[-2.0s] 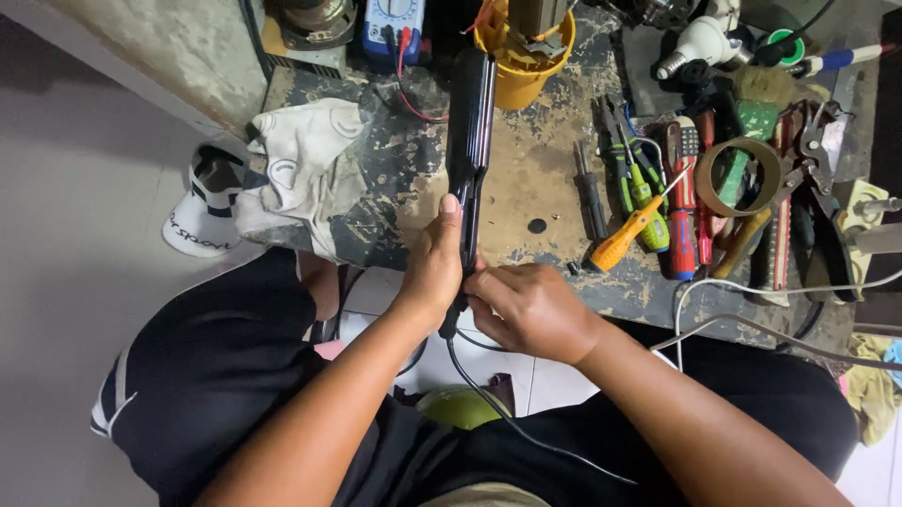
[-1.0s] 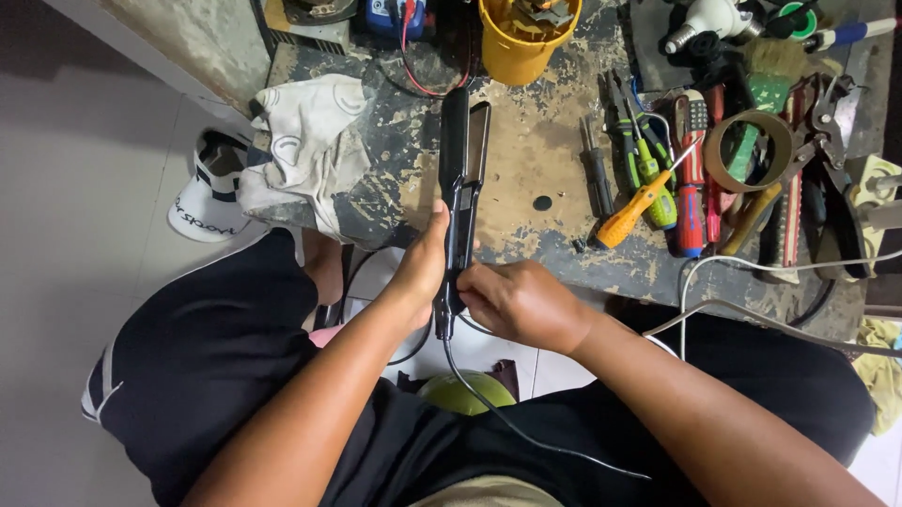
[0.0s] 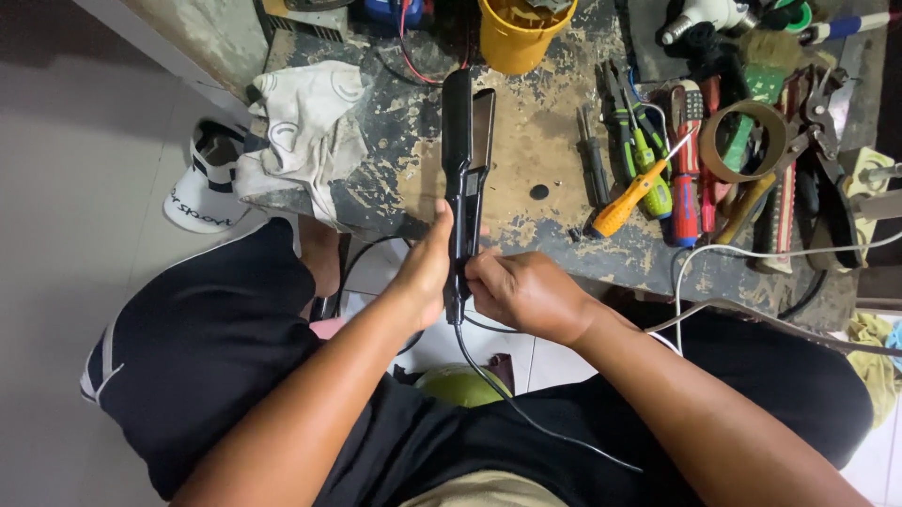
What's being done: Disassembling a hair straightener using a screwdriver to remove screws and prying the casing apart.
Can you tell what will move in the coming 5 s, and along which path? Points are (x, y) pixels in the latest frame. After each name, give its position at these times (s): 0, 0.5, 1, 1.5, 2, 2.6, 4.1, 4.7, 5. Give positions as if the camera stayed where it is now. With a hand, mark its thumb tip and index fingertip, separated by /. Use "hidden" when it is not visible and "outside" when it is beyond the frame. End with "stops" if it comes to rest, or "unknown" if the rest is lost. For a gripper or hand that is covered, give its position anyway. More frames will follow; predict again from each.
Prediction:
black hair straightener: (464, 192) (470, 199) (471, 190) (471, 185) (468, 174) (491, 178) stops
left hand: (439, 196)/(486, 226) (440, 220)/(473, 262) (444, 212)/(478, 249) (435, 206)/(475, 246) (436, 195)/(480, 225) (516, 228)/(507, 220) (500, 240)/(501, 223) (497, 249)/(508, 242) (496, 250)/(510, 235)
right hand: (478, 282)/(478, 275) (475, 291)/(478, 285) (476, 284)/(484, 275) (500, 270)/(491, 258) (570, 189)/(566, 164) (513, 214)/(510, 227) (529, 200)/(514, 209) (527, 201)/(515, 188) (524, 204)/(518, 189)

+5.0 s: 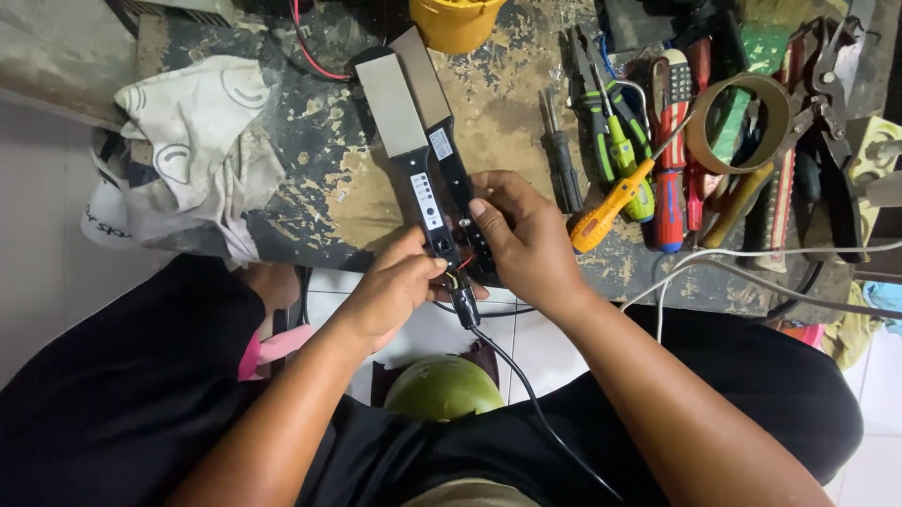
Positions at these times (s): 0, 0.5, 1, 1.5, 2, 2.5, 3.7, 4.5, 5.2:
black hair straightener: (434, 172) (430, 169) (424, 170) (422, 166) (427, 167) (427, 170) (422, 164) (419, 151) (422, 149)
orange-handled screwdriver: (615, 204) (615, 204) (615, 204) (615, 204) (615, 204) (615, 204) (619, 171) (607, 185) (584, 194)
left hand: (444, 262)/(463, 238) (444, 263)/(458, 239) (438, 259)/(453, 239) (436, 255)/(449, 228) (434, 246)/(447, 208) (435, 247)/(445, 204) (433, 248)/(441, 224) (449, 262)/(414, 217) (472, 279)/(475, 275)
right hand: (473, 205)/(465, 185) (480, 219)/(474, 202) (478, 265)/(477, 255) (491, 258)/(488, 248) (492, 257)/(489, 245) (480, 275)/(461, 249) (567, 209)/(574, 193) (585, 205)/(563, 174) (576, 209)/(634, 165)

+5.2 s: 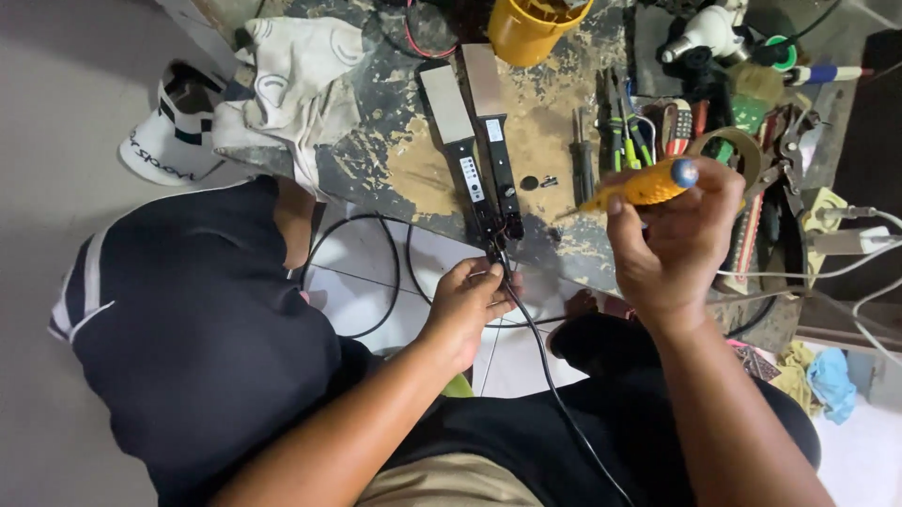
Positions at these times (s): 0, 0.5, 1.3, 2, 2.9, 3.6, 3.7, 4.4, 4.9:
orange-handled screwdriver: (634, 189) (601, 212) (576, 216) (597, 219) (728, 133) (590, 158) stops
red and blue screwdriver: (675, 204) (675, 204) (675, 204) (675, 204) (675, 204) (675, 204) (675, 204) (664, 203) (737, 180)
left hand: (497, 271)/(499, 269) (496, 273)/(501, 275) (498, 273)/(500, 274) (494, 274)/(499, 278) (496, 270)/(503, 268) (490, 268)/(502, 267) (488, 265)/(500, 266) (487, 266)/(497, 266) (492, 270)/(479, 263)
right hand: (618, 206)/(677, 171) (581, 240)/(645, 199) (557, 240)/(618, 187) (569, 236)/(580, 211) (703, 155)/(734, 138) (678, 139)/(680, 133) (703, 142)/(699, 122) (653, 200)/(671, 222) (742, 189)/(760, 179)

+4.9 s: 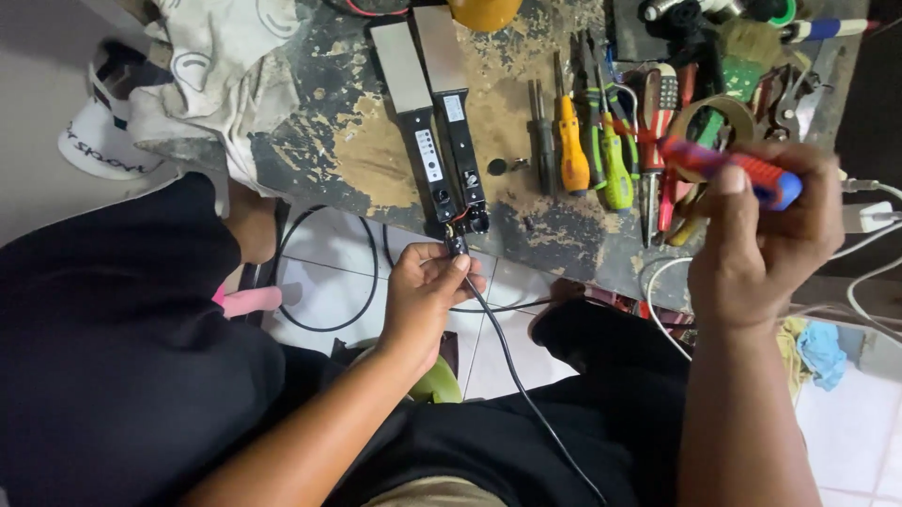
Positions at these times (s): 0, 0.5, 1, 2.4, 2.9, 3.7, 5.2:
red and blue screwdriver: (726, 169) (540, 229) (519, 236) (504, 220) (513, 226) (505, 221) (589, 137)
right hand: (738, 169)/(759, 156) (562, 230)/(560, 216) (542, 234)/(545, 216) (512, 240)/(509, 201) (528, 254)/(504, 215) (487, 221)/(490, 191) (534, 197)/(524, 202)

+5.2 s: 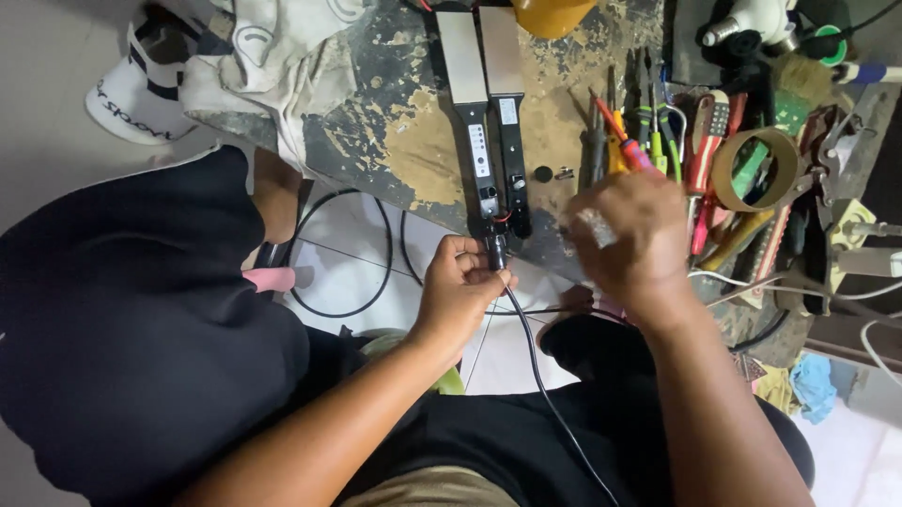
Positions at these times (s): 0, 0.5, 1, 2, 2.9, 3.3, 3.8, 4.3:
small black plastic cover: hidden (493, 252) (498, 251) (585, 185) stops
left hand: (508, 276)/(485, 250) (506, 280)/(484, 250) (506, 276)/(485, 252) (498, 278)/(487, 260) (495, 278)/(491, 263) (493, 275)/(493, 271) stops
right hand: (578, 207)/(569, 211) (508, 236)/(498, 239) (521, 238)/(509, 234) (517, 254)/(504, 238) (517, 304)/(521, 277) (521, 297)/(524, 282) (535, 275)/(522, 264) (546, 270)/(519, 271)

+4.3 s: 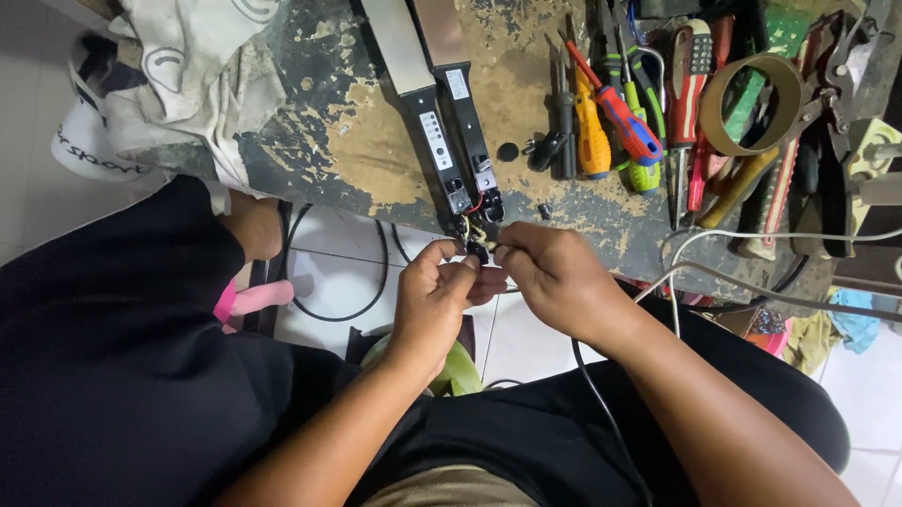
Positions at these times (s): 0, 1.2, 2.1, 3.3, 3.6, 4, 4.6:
left hand: (472, 261)/(475, 254) (466, 262)/(470, 255) (475, 262)/(474, 258) (467, 262)/(474, 254) (464, 245)/(473, 253) (472, 254)/(471, 260) (467, 257)/(467, 261)
right hand: (516, 252)/(490, 255) (504, 286)/(501, 287) (488, 262)/(481, 235) (490, 263)/(472, 262) (494, 263)/(468, 254) (489, 259)/(475, 250) (491, 278)/(487, 265)

